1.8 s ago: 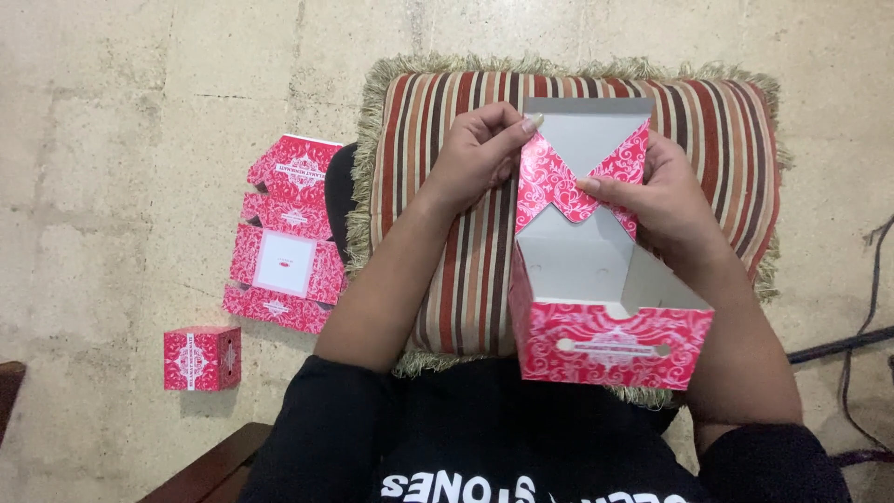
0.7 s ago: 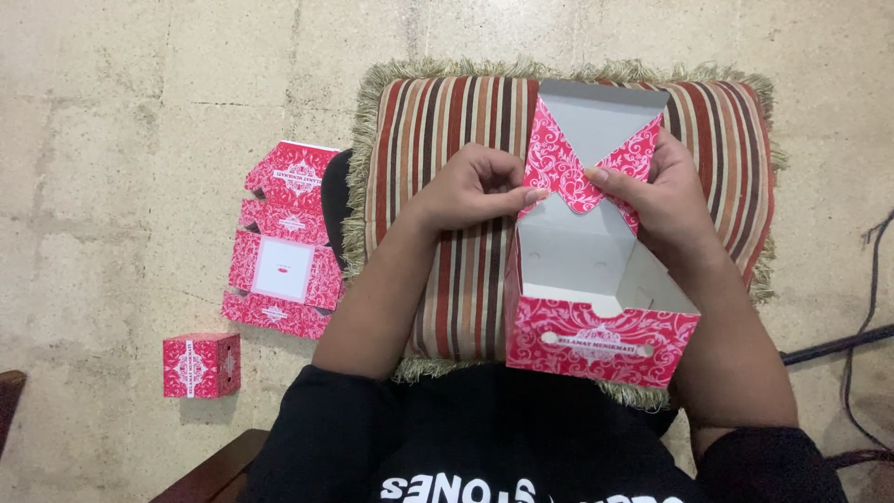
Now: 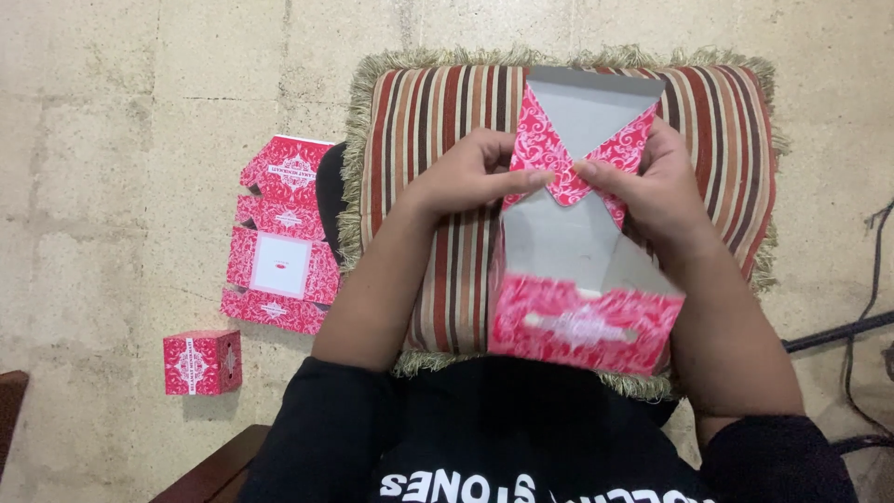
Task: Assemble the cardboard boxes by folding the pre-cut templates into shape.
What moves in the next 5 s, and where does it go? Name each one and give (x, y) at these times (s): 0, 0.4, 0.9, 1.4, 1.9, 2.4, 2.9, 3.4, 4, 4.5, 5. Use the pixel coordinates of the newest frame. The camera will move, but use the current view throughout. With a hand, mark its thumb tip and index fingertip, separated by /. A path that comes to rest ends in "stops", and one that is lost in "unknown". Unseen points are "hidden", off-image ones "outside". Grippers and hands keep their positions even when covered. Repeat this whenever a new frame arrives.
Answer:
pink patterned cardboard box: (580, 231) (547, 223) (543, 213) (540, 210) (543, 194) (537, 188) (554, 202) (567, 184) (567, 166) (571, 154) (542, 115)
left hand: (551, 179)/(537, 190) (545, 193)/(524, 191) (552, 185)/(535, 179) (552, 168)/(536, 170) (534, 158)/(518, 161) (532, 152)/(518, 152) (525, 197)/(479, 69) (493, 118)/(505, 94) (441, 145)/(468, 61) (509, 222)/(514, 94) (451, 117)/(501, 90)
right hand: (579, 164)/(600, 137) (601, 133)/(606, 172) (588, 125)/(585, 173) (590, 139)/(591, 176) (572, 149)/(577, 173) (569, 161)/(574, 172) (584, 184)/(608, 86) (613, 150)/(637, 108) (628, 133)/(666, 62) (645, 124)/(689, 54) (645, 185)/(698, 56)

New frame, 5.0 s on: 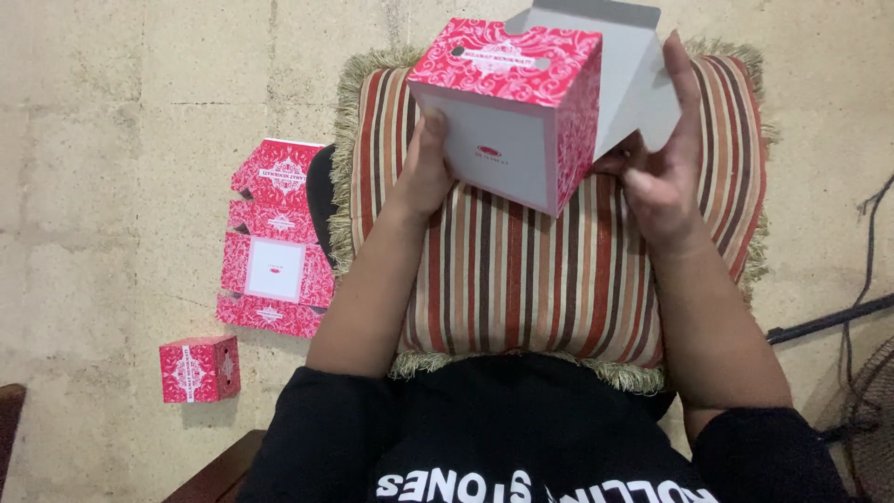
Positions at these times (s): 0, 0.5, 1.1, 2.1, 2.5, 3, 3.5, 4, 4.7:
pink patterned cardboard box: (524, 109) (530, 121) (536, 121) (535, 124) (541, 125) (540, 121) (541, 117) (563, 118) (590, 151)
left hand: (432, 114)/(483, 85) (437, 112)/(494, 108) (491, 174)/(490, 100) (488, 175)/(481, 94) (494, 173)/(486, 102) (501, 160)/(497, 110) (512, 175)/(490, 89) (513, 193)/(493, 94) (471, 200)/(493, 102)
right hand: (630, 177)/(676, 45) (611, 192)/(648, 102) (603, 171)/(638, 78) (601, 158)/(631, 91) (592, 164)/(624, 100) (618, 175)/(614, 112) (548, 240)/(617, 94) (566, 204)/(633, 101) (636, 192)/(635, 110)

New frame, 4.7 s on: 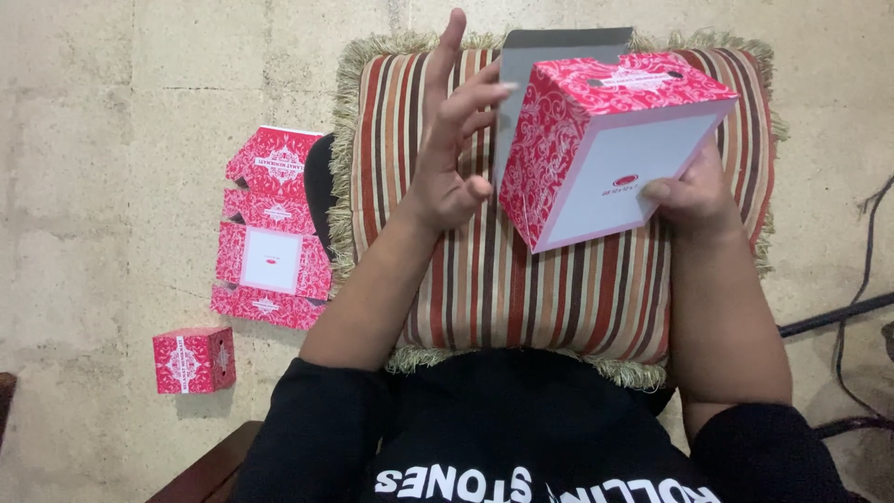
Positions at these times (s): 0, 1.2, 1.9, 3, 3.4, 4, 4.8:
pink patterned cardboard box: (603, 142) (596, 146) (594, 139) (592, 148) (569, 184) (566, 191) (568, 199)
left hand: (482, 191)/(506, 89) (515, 154)/(513, 120) (525, 143)/(522, 124) (518, 237)/(509, 103) (526, 259)/(504, 139) (532, 229)/(499, 140) (528, 274)/(491, 133)
right hand: (646, 185)/(648, 101) (644, 195)/(642, 110) (637, 189)/(634, 104) (601, 224)/(668, 109) (567, 240)/(648, 140) (586, 245)/(664, 169) (578, 272)/(674, 156)

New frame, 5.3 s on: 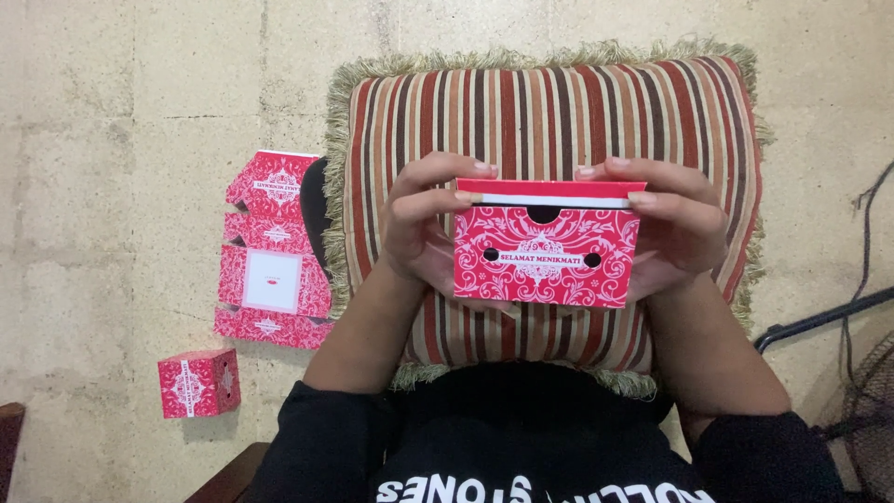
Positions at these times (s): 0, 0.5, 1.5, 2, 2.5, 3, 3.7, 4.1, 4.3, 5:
pink patterned cardboard box: (545, 242) (550, 250) (110, 217) (149, 402) (169, 396) stops
left hand: (517, 283)/(461, 210) (508, 292)/(470, 197) (150, 267)/(46, 274) (187, 401)/(138, 422) (208, 411)/(162, 425) (211, 377)/(156, 411) (207, 394)/(157, 417) (210, 395)/(154, 422) (220, 391)/(155, 425) (220, 398)/(152, 425)
right hand: (579, 294)/(637, 214) (598, 301)/(664, 217) (601, 270)/(680, 157) (595, 210)/(655, 126) (588, 202)/(652, 123) (594, 195)/(655, 113) (585, 185)/(646, 103) (584, 180)/(642, 100) (586, 177)/(643, 98) (598, 170)/(655, 91)

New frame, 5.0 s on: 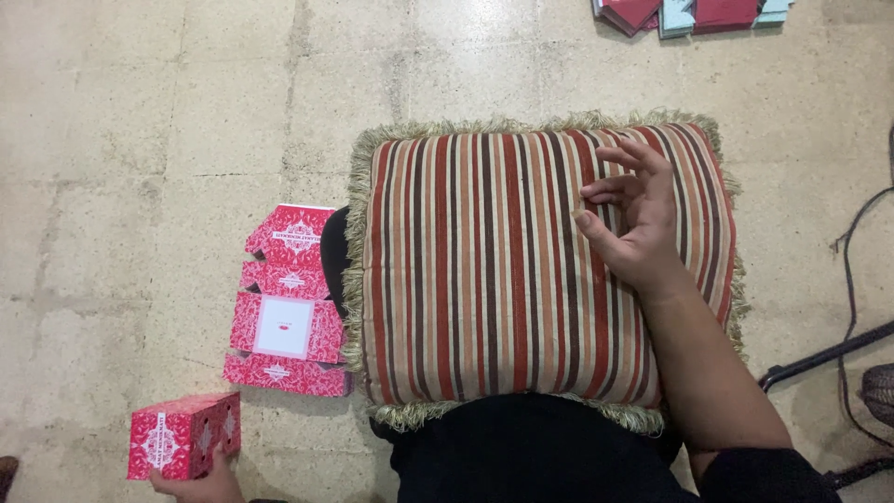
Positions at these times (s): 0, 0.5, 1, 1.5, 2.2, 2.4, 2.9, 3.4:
flat pink box template: (286, 302) (286, 302) (286, 302) (286, 302) (281, 290) (278, 300) (269, 301) (191, 247)
left hand: (221, 444)/(152, 471) (220, 441)/(152, 473) (219, 438)/(152, 472) (288, 401)/(267, 446) (300, 353)/(274, 387) (290, 369)/(282, 389) (256, 370)/(247, 374) (168, 276)/(163, 295)

